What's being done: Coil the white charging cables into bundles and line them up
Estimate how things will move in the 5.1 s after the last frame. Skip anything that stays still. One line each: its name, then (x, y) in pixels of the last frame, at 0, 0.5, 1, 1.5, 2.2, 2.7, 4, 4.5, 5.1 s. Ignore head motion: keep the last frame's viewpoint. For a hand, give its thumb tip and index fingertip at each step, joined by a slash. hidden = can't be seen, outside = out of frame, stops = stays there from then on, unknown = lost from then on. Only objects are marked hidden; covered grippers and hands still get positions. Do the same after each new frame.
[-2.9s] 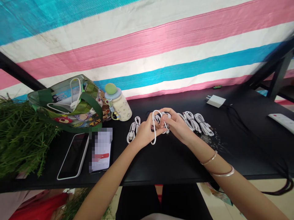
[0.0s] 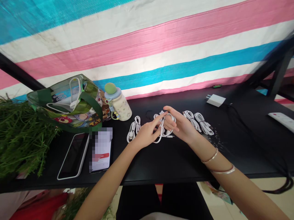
white USB charging cable: (166, 125) (168, 124) (170, 127) (175, 122) (175, 124) (169, 126) (180, 118) (180, 118) (168, 124)
left hand: (160, 128)/(169, 112) (162, 124)/(167, 117) (163, 125)/(163, 129) (155, 121)/(157, 127) (162, 123)/(163, 129) (168, 133)/(167, 131) (158, 130)/(162, 132) (161, 130)/(156, 148) (166, 130)/(177, 142)
right hand: (166, 109)/(161, 110) (171, 105)/(169, 105) (171, 105)/(171, 106) (178, 100)/(186, 103) (176, 103)/(179, 103) (170, 108)/(172, 108) (193, 96)/(196, 102) (194, 98)/(199, 102) (169, 110)/(168, 111)

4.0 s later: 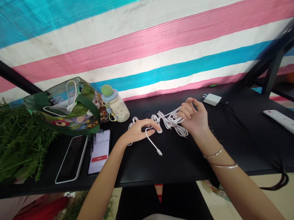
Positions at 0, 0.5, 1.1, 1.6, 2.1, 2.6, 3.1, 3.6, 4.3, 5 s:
white USB charging cable: (175, 119) (175, 118) (163, 124) (151, 128) (156, 125) (160, 128) (161, 125) (163, 126) (161, 126) (166, 123)
left hand: (155, 130)/(159, 132) (156, 131)/(153, 149) (161, 131)/(173, 142) (148, 118)/(158, 115) (156, 121)/(158, 121) (152, 116)/(150, 110) (139, 110)/(138, 107) (156, 121)/(160, 117) (156, 120)/(159, 119) (160, 126)/(159, 117)
right hand: (188, 96)/(191, 102) (189, 98)/(194, 101) (164, 111)/(164, 111) (154, 121)/(150, 120) (153, 125)/(149, 119) (155, 124)/(152, 117) (159, 116)/(157, 111) (163, 112)/(157, 117) (160, 115)/(159, 116) (166, 110)/(164, 107)

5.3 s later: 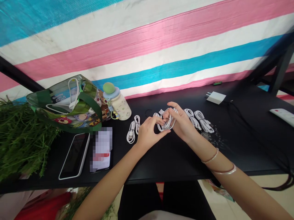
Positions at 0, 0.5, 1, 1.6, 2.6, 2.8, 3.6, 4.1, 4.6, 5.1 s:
left hand: (168, 129)/(163, 126) (165, 127)/(164, 125) (161, 124)/(162, 125) (165, 128)/(167, 125) (166, 132)/(165, 130) (167, 133)/(165, 131) (165, 130)/(166, 130) (166, 130)/(169, 131) (166, 130)/(169, 133) (162, 124)/(169, 122)
right hand: (169, 109)/(167, 105) (165, 112)/(162, 109) (163, 111)/(162, 108) (169, 108)/(169, 104) (165, 110)/(162, 107) (166, 109)/(164, 108) (167, 109)/(164, 106) (168, 106)/(168, 106) (169, 110)/(168, 106) (171, 110)/(168, 105)

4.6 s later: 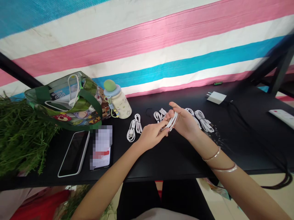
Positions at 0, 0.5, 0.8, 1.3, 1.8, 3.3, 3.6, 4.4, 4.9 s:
white USB charging cable: (172, 120) (172, 121) (171, 120) (172, 119) (170, 121) (162, 112) (164, 116) (164, 117) (161, 115)
left hand: (166, 129)/(169, 132) (163, 123)/(169, 121) (161, 118)/(167, 120) (164, 121)/(168, 121) (171, 133)/(168, 118) (161, 114)/(161, 112) (166, 118)/(164, 115) (165, 118)/(165, 115) (160, 113)/(160, 109)
right hand: (171, 109)/(169, 105) (172, 109)/(169, 103) (173, 109)/(169, 102) (172, 107)/(169, 102) (170, 105)/(171, 106) (171, 108)/(160, 96) (169, 110)/(161, 103) (164, 112)/(162, 111) (166, 112)/(159, 104)

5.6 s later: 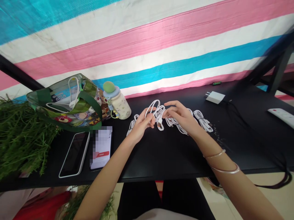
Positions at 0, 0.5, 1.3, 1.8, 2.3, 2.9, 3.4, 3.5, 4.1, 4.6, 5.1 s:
white USB charging cable: (156, 113) (157, 113) (158, 115) (159, 114) (160, 114) (160, 115) (161, 115) (161, 115) (161, 114) (164, 120) (165, 119)
left hand: (156, 112)/(157, 110) (154, 110)/(155, 109) (157, 114)/(159, 113) (161, 116)/(161, 114) (162, 115)/(160, 114) (162, 116)/(161, 118) (161, 116)/(159, 123) (161, 116)/(160, 122) (161, 115)/(159, 118) (166, 120)/(162, 125) (167, 121)/(167, 122)
right hand: (164, 110)/(164, 107) (161, 112)/(166, 112) (163, 111)/(165, 111) (165, 114)/(161, 110) (166, 112)/(164, 109) (168, 112)/(160, 108) (168, 112)/(162, 111) (168, 112)/(163, 112) (163, 111)/(165, 111) (164, 113)/(165, 110) (166, 114)/(159, 113)

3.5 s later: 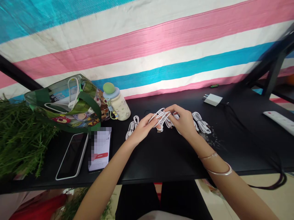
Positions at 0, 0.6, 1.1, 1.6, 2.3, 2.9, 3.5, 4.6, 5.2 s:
white USB charging cable: (160, 117) (161, 116) (164, 121) (165, 120) (164, 116) (167, 115) (173, 121) (174, 117) (185, 114)
left hand: (161, 117)/(160, 124) (161, 117)/(159, 119) (166, 121)/(162, 127) (167, 122)/(166, 124) (156, 114)/(163, 114) (155, 114)/(159, 111) (144, 108)/(145, 103) (153, 117)/(157, 119) (129, 101)/(135, 107)
right hand: (167, 114)/(162, 113) (163, 113)/(165, 113) (164, 114)/(165, 112) (166, 116)/(159, 114) (165, 108)/(162, 113) (168, 111)/(165, 112) (167, 110)/(166, 111) (180, 102)/(168, 110) (185, 97)/(183, 104)

